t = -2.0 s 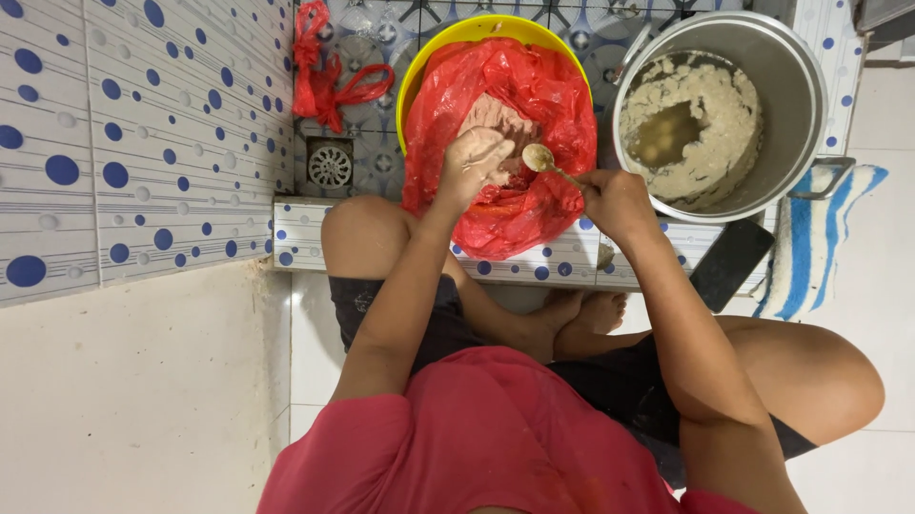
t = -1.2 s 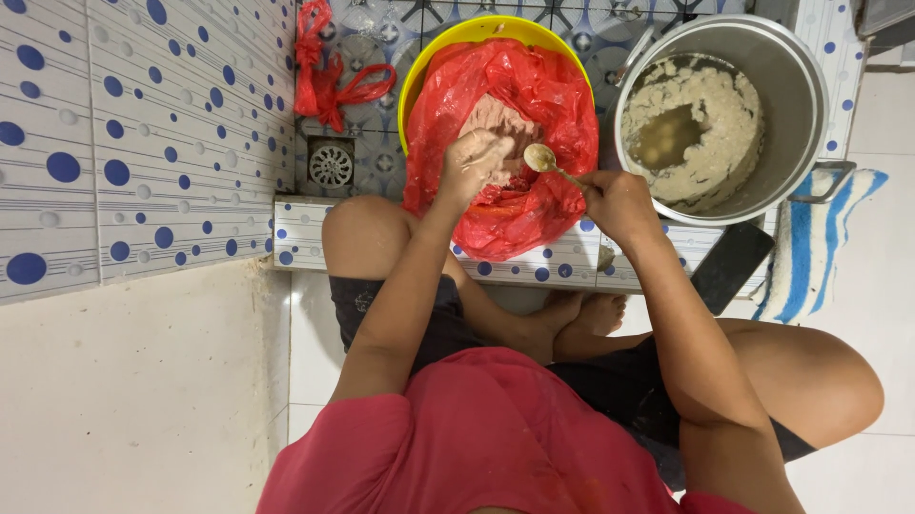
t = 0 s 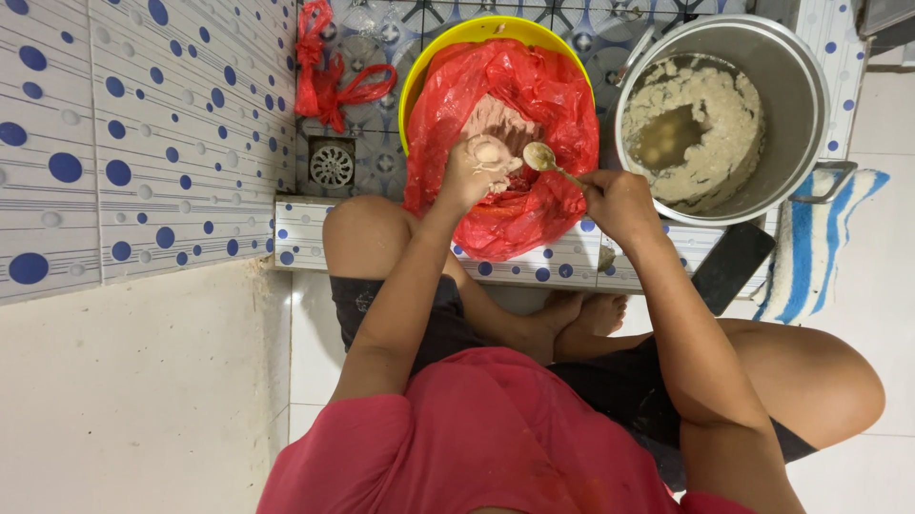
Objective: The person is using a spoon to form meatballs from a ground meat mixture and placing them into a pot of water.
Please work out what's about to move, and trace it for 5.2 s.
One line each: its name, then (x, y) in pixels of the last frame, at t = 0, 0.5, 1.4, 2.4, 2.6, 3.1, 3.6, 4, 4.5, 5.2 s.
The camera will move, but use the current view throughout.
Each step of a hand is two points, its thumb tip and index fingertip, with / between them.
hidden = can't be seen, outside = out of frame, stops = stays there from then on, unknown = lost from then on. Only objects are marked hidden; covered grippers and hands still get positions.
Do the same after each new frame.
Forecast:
metal spoon: (556, 168) (556, 167) (554, 148) (523, 169) (515, 175) (590, 134) (683, 137) (559, 172) (543, 193) (526, 186)
raw pink meatball: (486, 151) (485, 147) (486, 146) (491, 155) (492, 162) (570, 110) (670, 136) hidden hidden hidden
left hand: (503, 163)/(500, 144) (513, 147)/(508, 150) (500, 137)/(506, 144) (512, 160)/(502, 155) (508, 171)/(507, 159) (500, 157)/(490, 150) (506, 162)/(495, 157) (507, 155)/(491, 139) (539, 170)/(535, 169) (496, 114)/(512, 133)
right hand: (586, 191)/(576, 184) (587, 191)/(577, 183) (587, 180)/(575, 168) (557, 201)/(545, 188) (542, 205)/(530, 195) (616, 171)/(606, 166) (692, 157)/(689, 149) (587, 195)/(574, 187) (575, 208)/(563, 196) (581, 217)/(560, 200)

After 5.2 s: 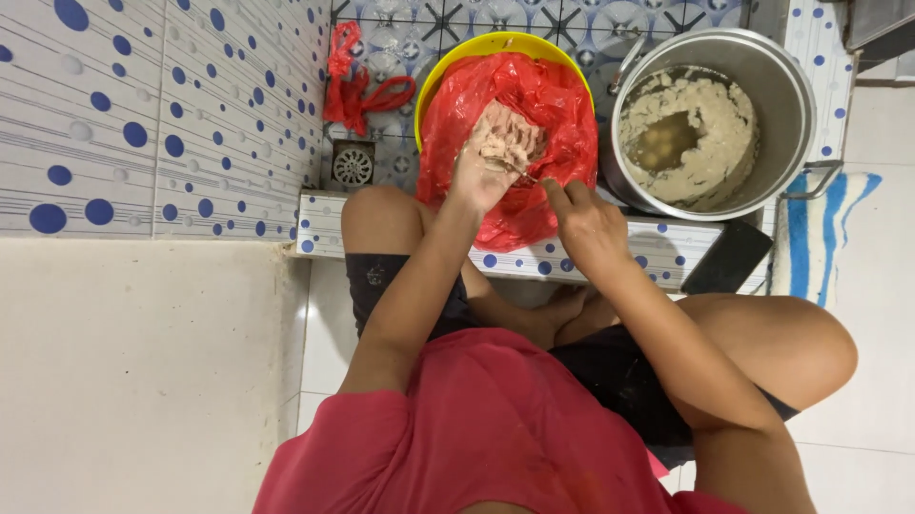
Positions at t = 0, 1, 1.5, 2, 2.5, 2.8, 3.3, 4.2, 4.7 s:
metal spoon: (519, 171) (571, 114) stops
left hand: (492, 105)/(505, 122) (507, 127)/(524, 153) (550, 168)/(538, 157) (527, 154)/(523, 147) (540, 161)/(528, 155) (537, 148)/(527, 146) (543, 161)/(534, 144) (542, 162)/(532, 148) (533, 155)/(530, 144)
right hand: (569, 200)/(550, 184) (595, 151)/(590, 138) stops

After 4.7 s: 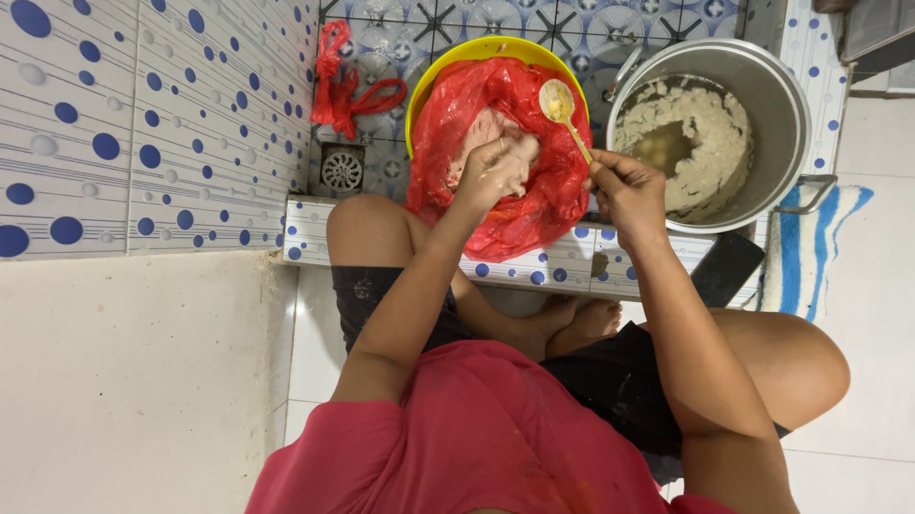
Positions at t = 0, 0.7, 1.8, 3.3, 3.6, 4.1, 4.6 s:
metal spoon: (570, 127) (569, 127) (540, 173) (665, 175) (678, 155) (688, 128) (685, 115)
left hand: (530, 168)/(528, 157) (545, 163)/(528, 159) (541, 173)/(534, 164) (511, 177)/(500, 174) (515, 185)/(503, 172) (492, 159)/(500, 128) (490, 152)/(501, 124)
right hand: (595, 166)/(589, 152) (594, 166)/(589, 152) (571, 209)/(561, 195) (684, 193)/(683, 192) (693, 174)/(690, 169) (706, 149)/(698, 146) (704, 143)/(695, 136)

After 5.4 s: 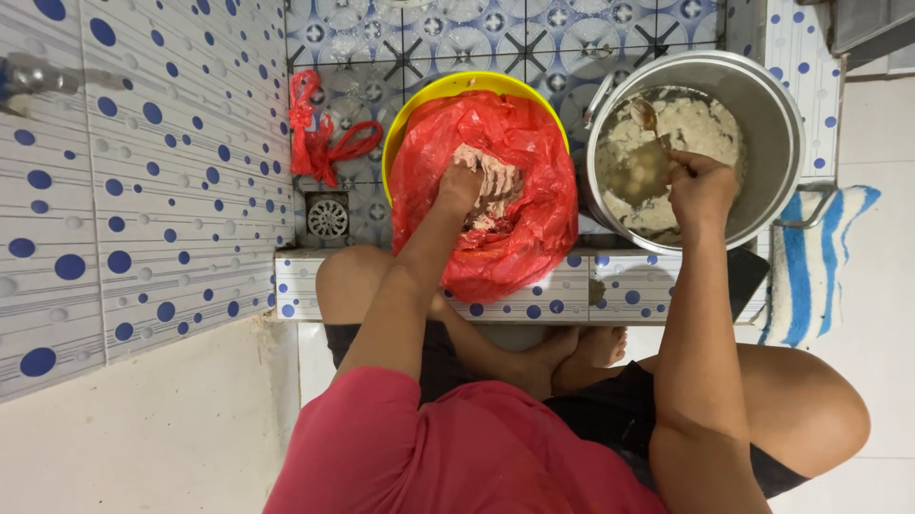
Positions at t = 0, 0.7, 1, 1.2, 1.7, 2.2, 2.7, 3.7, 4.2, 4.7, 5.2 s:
metal spoon: (656, 134) (665, 137) (669, 138) (671, 142) (639, 151) (595, 164) (588, 159) stops
left hand: (473, 183)/(479, 181) (465, 200)/(465, 204) (465, 199)/(468, 201) (499, 228)/(493, 193) (485, 196)/(463, 176) (506, 216)/(493, 190) (477, 181)/(476, 171) (487, 196)/(475, 180) (483, 204)/(464, 185) (493, 204)/(479, 185) (465, 189)/(466, 193)
right hand: (684, 164)/(679, 155) (687, 170)/(681, 161) (694, 171)/(688, 161) (693, 174)/(689, 164) (663, 183)/(660, 172) (627, 201)/(624, 186) (621, 194)/(617, 181) stops

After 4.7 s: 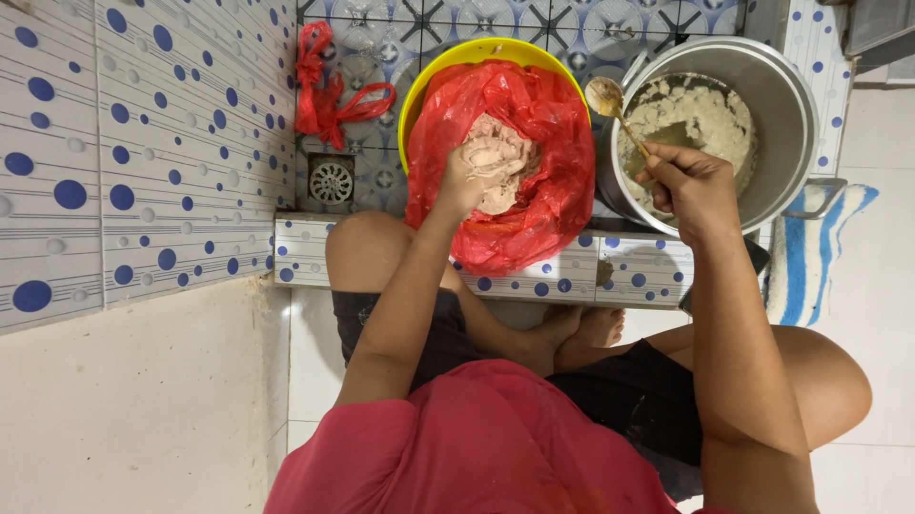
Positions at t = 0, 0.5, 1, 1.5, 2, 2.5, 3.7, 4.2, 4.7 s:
raw pink meatball: (483, 156) (482, 155) (481, 154) (482, 153) (483, 153) (486, 144) (499, 138) stops
left hand: (517, 169)/(504, 147) (493, 148)/(491, 154) (514, 168)/(502, 147) (489, 154)/(492, 167) (513, 165)/(502, 152) (518, 150)/(515, 141) (529, 148)/(526, 128) (523, 141)/(523, 140) (523, 155)/(519, 145)

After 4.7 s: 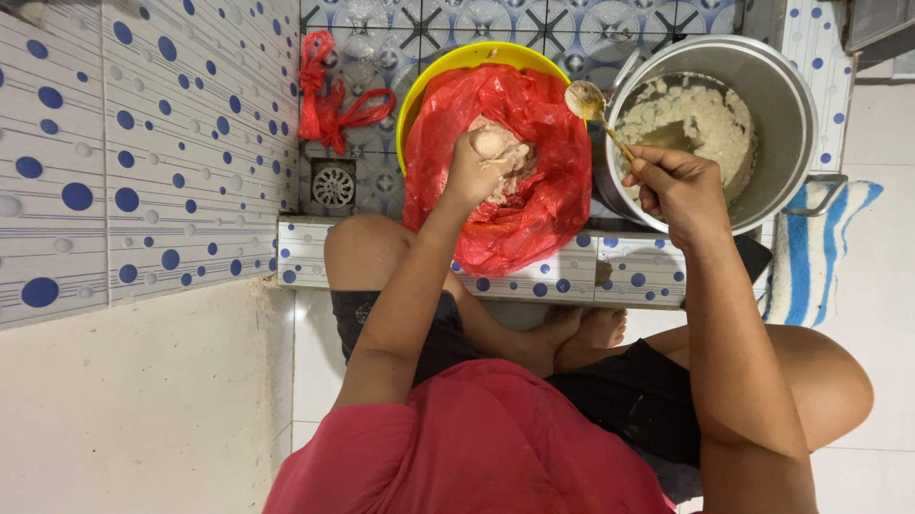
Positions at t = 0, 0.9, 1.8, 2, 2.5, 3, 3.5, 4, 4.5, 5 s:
metal spoon: (605, 126) (592, 132) (554, 153) (552, 156) (540, 189) (662, 175) (681, 160) (698, 143) (688, 135) (694, 131)
raw pink meatball: (489, 144) (486, 147) (511, 151) (511, 151) (516, 169) (642, 164) hidden hidden hidden hidden
left hand: (518, 157)/(514, 147) (525, 153)/(510, 153) (551, 163)/(535, 163) (557, 157)/(541, 153) (526, 190)/(517, 161) (505, 172)/(498, 164) (500, 186)/(500, 167) (489, 178)/(492, 183) (498, 157)/(515, 153) (496, 164)/(482, 148)
right hand: (639, 163)/(632, 149) (627, 169)/(621, 154) (599, 198)/(584, 181) (593, 203)/(576, 185) (582, 218)/(567, 203) (676, 188)/(673, 182) (695, 182)/(691, 174) (717, 172)/(712, 164) (709, 164)/(705, 156) (713, 164)/(708, 155)

